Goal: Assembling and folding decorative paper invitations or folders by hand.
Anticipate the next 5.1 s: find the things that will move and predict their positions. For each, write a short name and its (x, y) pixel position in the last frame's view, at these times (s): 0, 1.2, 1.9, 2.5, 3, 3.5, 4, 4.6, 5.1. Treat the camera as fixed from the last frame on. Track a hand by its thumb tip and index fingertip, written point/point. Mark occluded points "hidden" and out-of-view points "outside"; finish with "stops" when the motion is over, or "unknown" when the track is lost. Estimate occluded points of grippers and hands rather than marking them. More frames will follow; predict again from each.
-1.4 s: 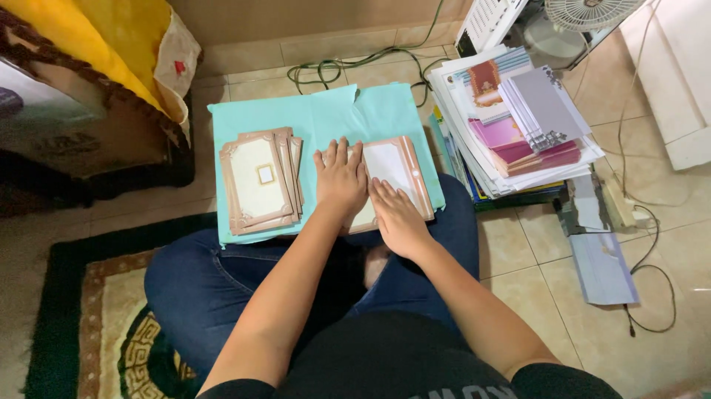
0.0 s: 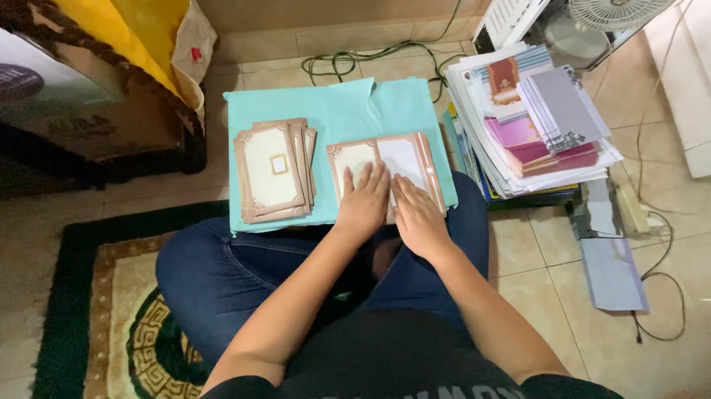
cream invitation with brown border: (358, 181) (275, 169) stops
cream invitation with brown border: (409, 172) (409, 172) (401, 168) (394, 167) (376, 168) (363, 172) (356, 176) (355, 181) (350, 177)
left hand: (389, 199)/(386, 171) (380, 190)/(385, 165) (395, 184)/(384, 157) (395, 162)/(385, 155) (397, 169)/(385, 154) (353, 128)/(358, 132) (376, 162)/(371, 139) stops
right hand: (395, 208)/(392, 181) (394, 190)/(394, 181) (421, 188)/(440, 176) (428, 191)/(413, 165) (411, 186)/(402, 160) (385, 196)/(379, 171) (392, 207)/(382, 180) (388, 198)/(378, 172) (383, 170)/(372, 145)

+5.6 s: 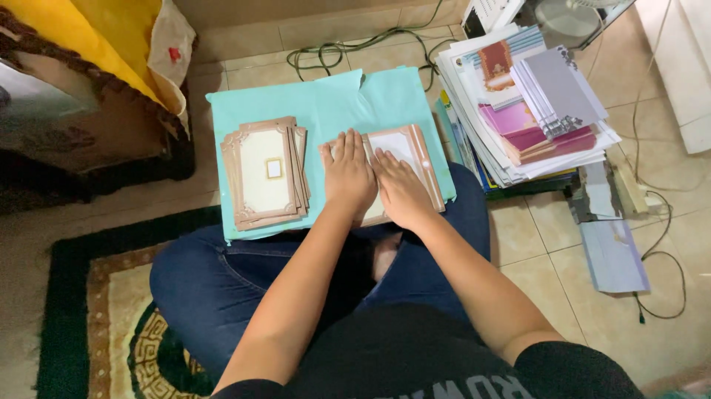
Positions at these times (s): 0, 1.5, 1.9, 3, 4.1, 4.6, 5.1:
cream invitation with brown border: (351, 182) (352, 183) (354, 184) (350, 183) (352, 192) (264, 171) (262, 170)
left hand: (364, 163)/(357, 136) (368, 160)/(367, 137) (367, 161)/(363, 135) (378, 200)/(368, 171) (356, 233)/(377, 210) (299, 210)/(299, 184) (270, 193)/(265, 174)
right hand: (382, 185)/(371, 158) (382, 177)/(371, 150) (391, 211)/(380, 181) (376, 165)/(360, 143) (381, 145)/(376, 129) (380, 148)/(375, 135) (372, 150)/(374, 133)

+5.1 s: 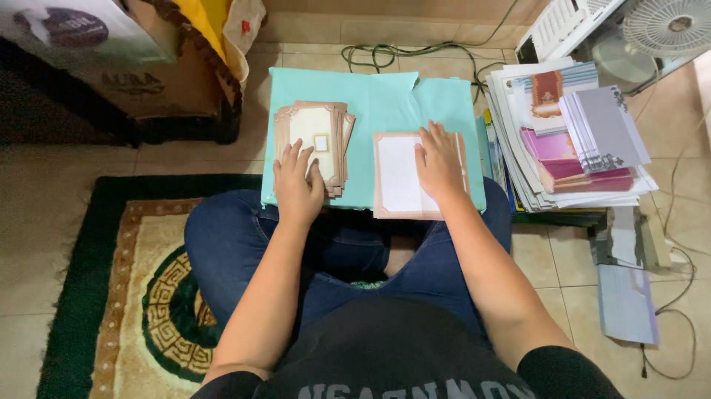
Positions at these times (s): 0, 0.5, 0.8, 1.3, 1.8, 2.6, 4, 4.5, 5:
stack of folded cream and brown invitations: (313, 149) (303, 140) (281, 137) (295, 104) (313, 112) (310, 126) (316, 142) stops
left hand: (314, 167)/(312, 149) (278, 118)/(260, 126) (276, 136)/(266, 133) (298, 120)/(281, 104) (273, 133)/(211, 83) (277, 140)/(256, 94) (292, 152)/(284, 135) (286, 143)/(277, 133) (284, 142)/(274, 127)
right hand: (416, 146)/(420, 131) (338, 131)/(346, 126) (313, 131)/(305, 124) (322, 133)/(332, 116) (359, 129)/(380, 149) (358, 137)/(366, 101) (351, 155)/(350, 132) (343, 151)/(345, 137) (339, 152)/(349, 134)

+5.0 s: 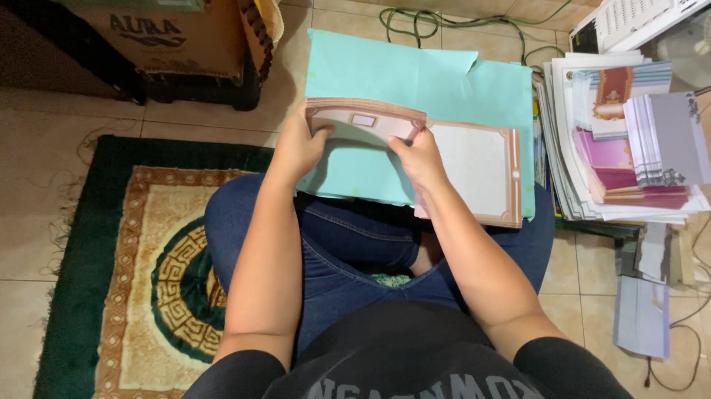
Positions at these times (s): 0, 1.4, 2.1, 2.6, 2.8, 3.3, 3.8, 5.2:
teal paper-covered board: (417, 126) (417, 124) (416, 126) (445, 99) (457, 103) (481, 167) (439, 190) (430, 208)
stack of folded cream and brown invitations: (364, 122) (362, 54) (365, 56) (391, 3) outside (412, 64) (372, 105) (358, 131)
cream invitation with brown border: (469, 174) (469, 174) (475, 171) (525, 162) (557, 175) (588, 249) (519, 256) (498, 267)
stack of unfolded white sheets with brown borders: (469, 175) (469, 175) (476, 172) (527, 164) (561, 177) (594, 254) (524, 260) (506, 272)
left hand: (334, 125)/(324, 106) (320, 111)/(295, 113) (331, 118)/(302, 123) (328, 94)/(313, 101) (314, 96)/(300, 105) (337, 169)/(330, 171) (311, 193)/(305, 193) (297, 214)/(294, 214)
right hand: (389, 139)/(400, 120) (514, 97)/(525, 82) (528, 155)/(529, 149) (574, 148)/(575, 132) (611, 154)/(613, 133) (634, 214)/(629, 186) (566, 226)/(568, 205) (553, 241)/(554, 220)

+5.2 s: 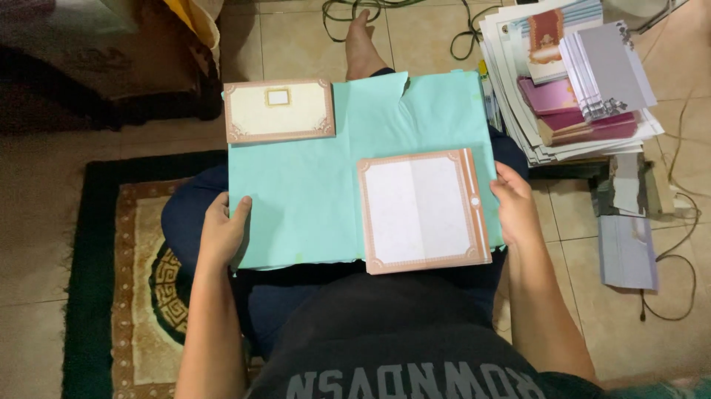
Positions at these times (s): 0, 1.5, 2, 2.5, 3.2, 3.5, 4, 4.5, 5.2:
cream invitation with brown border: (423, 209) (409, 198) (409, 198) (409, 198) (409, 198) (409, 198) (402, 186) (408, 185) (410, 180)
stack of unfolded white sheets with brown borders: (424, 211) (408, 194) stops
left hand: (246, 198)/(247, 199) (215, 311)/(210, 304) unknown
right hand: (490, 182)/(489, 163) (525, 264)/(528, 259) (518, 367)/(517, 360) (509, 321)/(505, 316) (496, 160)/(485, 160) (429, 176)/(454, 157) (426, 178)/(455, 159) (430, 177)/(458, 156) (436, 179)/(462, 158)

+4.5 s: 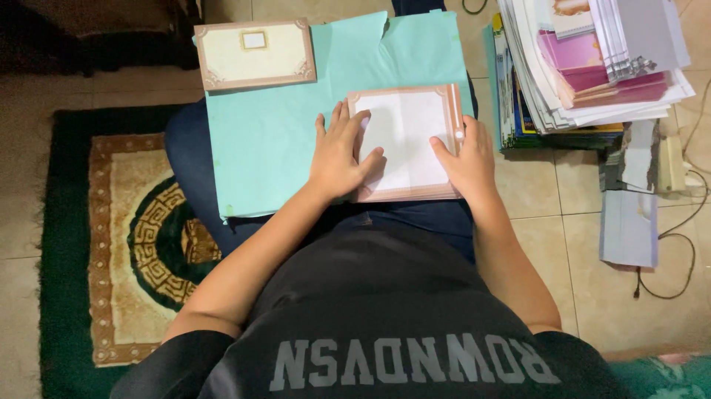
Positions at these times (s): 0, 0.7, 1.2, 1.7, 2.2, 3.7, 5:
cream invitation with brown border: (407, 143) (410, 138) (381, 139) stops
left hand: (381, 152)/(367, 115) (407, 147)/(411, 128) (354, 115)/(365, 95) (394, 137)/(397, 106) (393, 139)/(383, 100) (393, 137)/(387, 99) (398, 143)/(398, 106)
right hand: (431, 140)/(464, 119) (438, 143)/(468, 121) (398, 147)/(396, 119) (408, 151)/(397, 120) (404, 131)/(392, 100) (409, 161)/(399, 130) (406, 123)/(402, 93)

